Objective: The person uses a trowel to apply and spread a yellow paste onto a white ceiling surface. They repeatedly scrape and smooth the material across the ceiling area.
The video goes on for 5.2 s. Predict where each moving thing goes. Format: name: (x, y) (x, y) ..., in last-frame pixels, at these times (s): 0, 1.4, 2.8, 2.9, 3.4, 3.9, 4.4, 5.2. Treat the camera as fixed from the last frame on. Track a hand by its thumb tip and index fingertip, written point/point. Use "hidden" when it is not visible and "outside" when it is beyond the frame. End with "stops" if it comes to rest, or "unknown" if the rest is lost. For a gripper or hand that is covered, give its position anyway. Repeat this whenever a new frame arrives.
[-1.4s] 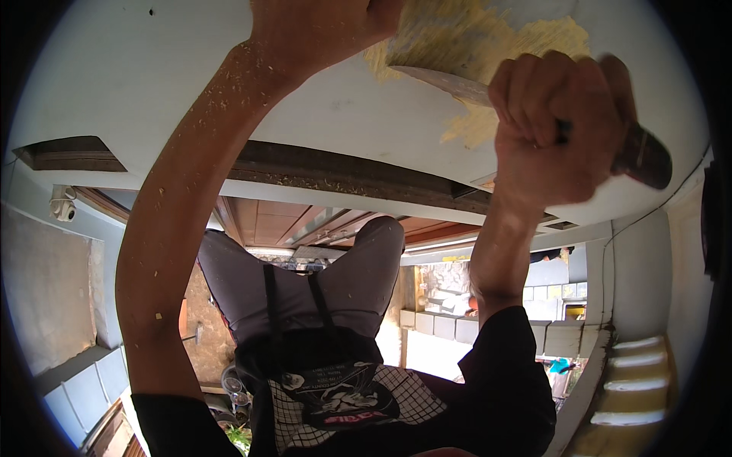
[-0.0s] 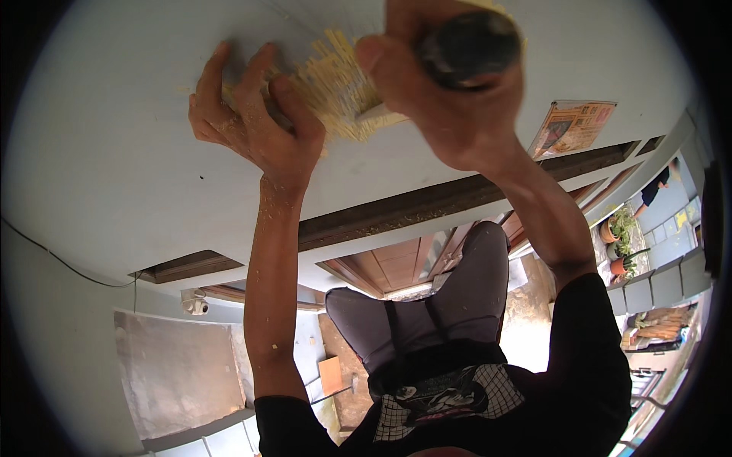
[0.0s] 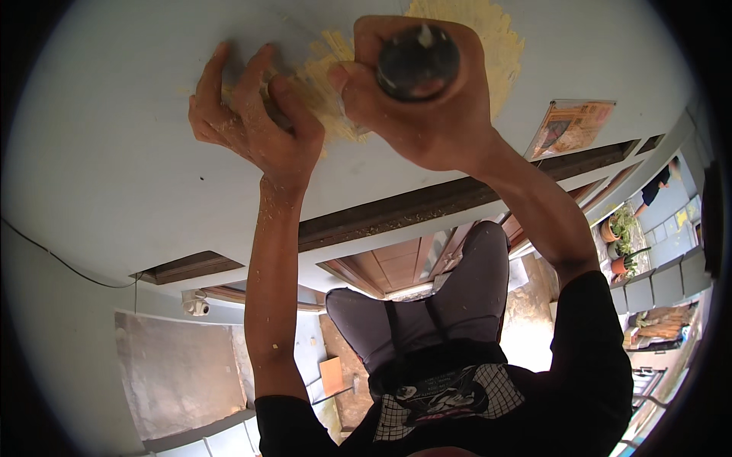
metal scraper trowel with black handle: (400, 78) (522, 81) (517, 102) (494, 110) (487, 106) (484, 106) (476, 105) (479, 98)
left hand: (280, 79)/(275, 50) (277, 62)/(266, 37) (274, 62)/(262, 40) (279, 62)/(267, 38) (282, 62)/(264, 38) (281, 62)/(266, 38) (279, 62)/(265, 40) (252, 80)/(247, 52)
right hand: (337, 73)/(393, 96) (590, 57)/(586, 89) (599, 93)/(591, 127) (608, 93)/(599, 127) (584, 74)/(583, 115) (609, 62)/(604, 102) (596, 59)/(593, 98) (576, 53)/(573, 95)

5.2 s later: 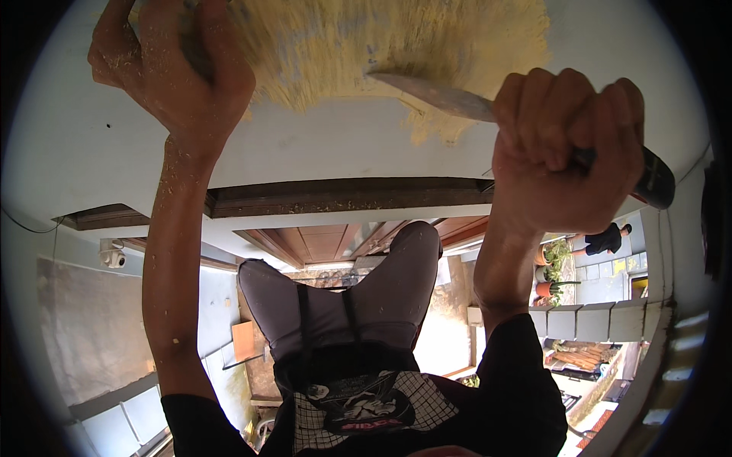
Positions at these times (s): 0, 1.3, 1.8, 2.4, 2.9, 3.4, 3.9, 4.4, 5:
metal scraper trowel with black handle: (480, 109) (474, 89) (429, 98) (438, 92) (376, 107) (413, 86) (374, 60) (353, 66) (326, 95)
left hand: (190, 9)/outside (187, 6)/outside outside outside outside outside outside outside outside
right hand: (629, 115)/(602, 156) (623, 66)/(602, 127) (598, 60)/(579, 111) (584, 28)/(573, 101) (558, 44)/(548, 118) (617, 43)/(596, 135) outside/(486, 72) outside/(405, 66) outside/(479, 93)

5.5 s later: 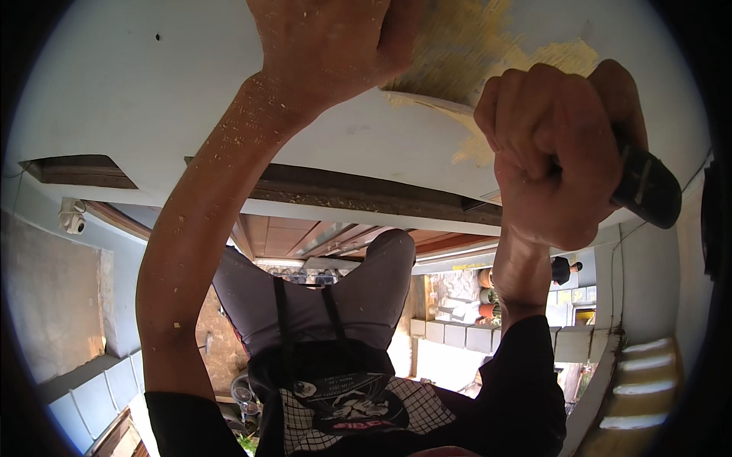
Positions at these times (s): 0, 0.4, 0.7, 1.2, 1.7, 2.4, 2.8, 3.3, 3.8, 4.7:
metal scraper trowel with black handle: (467, 111) (453, 114) (441, 112) (432, 105) (449, 108) (449, 121) (555, 134) (542, 143) (564, 154) (565, 173)
right hand: (603, 102)/(586, 150) (575, 81)/(557, 129) (600, 82)/(583, 132) (585, 72)/(572, 141) (590, 84)/(574, 137) (579, 96)/(563, 142) (644, 153)/(626, 193) (605, 150)/(585, 175) (602, 148)/(580, 180) (602, 184)/(581, 210)

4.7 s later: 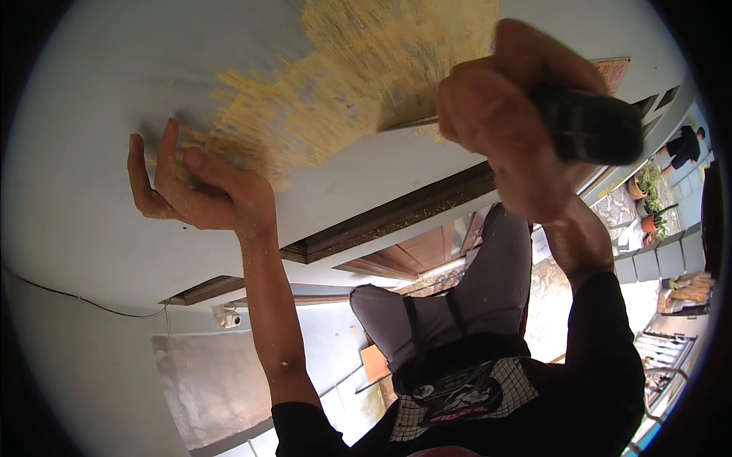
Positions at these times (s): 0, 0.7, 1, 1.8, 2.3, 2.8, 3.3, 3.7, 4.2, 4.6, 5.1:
metal scraper trowel with black handle: (432, 121) (369, 154) (377, 135) (477, 237) (500, 218) (481, 185) (475, 183) (474, 186) (472, 193) (475, 184) (459, 183)
left hand: (189, 145)/(173, 120) (196, 140)/(181, 113) (192, 135)/(177, 111) (317, 222)/(322, 201) (464, 206)/(479, 202) (468, 181)/(472, 174) (436, 172)/(448, 169) (433, 171)/(439, 178) (433, 181)/(436, 192) (434, 169)/(439, 182) (415, 171)/(422, 183)
right hand: (511, 70)/(532, 129) (440, 67)/(475, 121) (446, 82)/(471, 133) (470, 232)/(481, 243) (504, 302)/(521, 285) (528, 233)/(503, 208) (502, 212)/(488, 202) (491, 213)/(463, 223) (492, 209)/(456, 238) (497, 199)/(467, 232) (483, 197)/(456, 229)

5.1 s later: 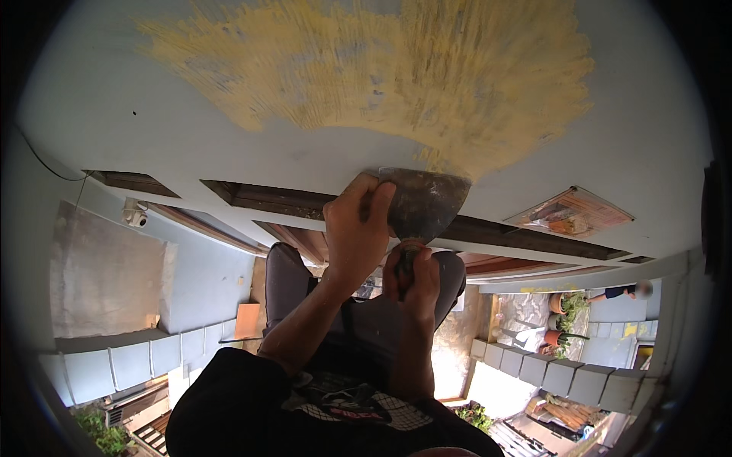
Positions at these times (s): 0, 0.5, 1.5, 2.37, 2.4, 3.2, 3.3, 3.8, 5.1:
metal scraper trowel with black handle: (420, 221) (422, 230) (430, 240) (444, 237) (448, 231) (459, 205) (446, 230) stops
left hand: (387, 186)/(386, 200) (390, 195)/(389, 212) (402, 204)/(397, 223) (418, 195)/(413, 216) (422, 191)/(416, 211) (424, 174)/(422, 194) (421, 187)/(417, 207) (416, 191)/(411, 208) (413, 194)/(408, 207)
right hand: (433, 246)/(389, 258) (433, 254)/(385, 268) (412, 276)/(402, 278) (442, 261)/(419, 261) (438, 261)/(422, 259) (440, 254)/(425, 250) (446, 257)/(420, 256) (451, 257)/(410, 268) (446, 251)/(405, 260)

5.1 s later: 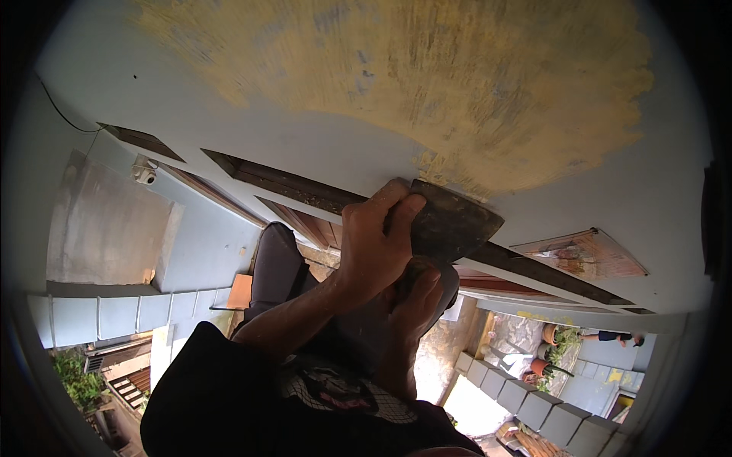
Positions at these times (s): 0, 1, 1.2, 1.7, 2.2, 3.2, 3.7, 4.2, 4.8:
metal scraper trowel with black handle: (443, 239) (448, 237) (447, 241) (451, 234) (447, 238) (441, 240) (445, 240) (443, 239) (461, 230)
left hand: (413, 197)/(406, 210) (417, 190)/(412, 209) (417, 198)/(412, 215) (416, 194)/(408, 217) (415, 190)/(403, 214) (410, 189)/(402, 209) (417, 184)/(403, 207) (412, 188)/(402, 211) (428, 173)/(414, 203)
right hand: (440, 265)/(396, 265) (444, 269)/(401, 264) (443, 272)/(401, 268) (443, 264)/(404, 258) (443, 266)/(404, 265) (438, 268)/(393, 271) (439, 265)/(410, 256) (442, 269)/(392, 273) (454, 267)/(403, 264)

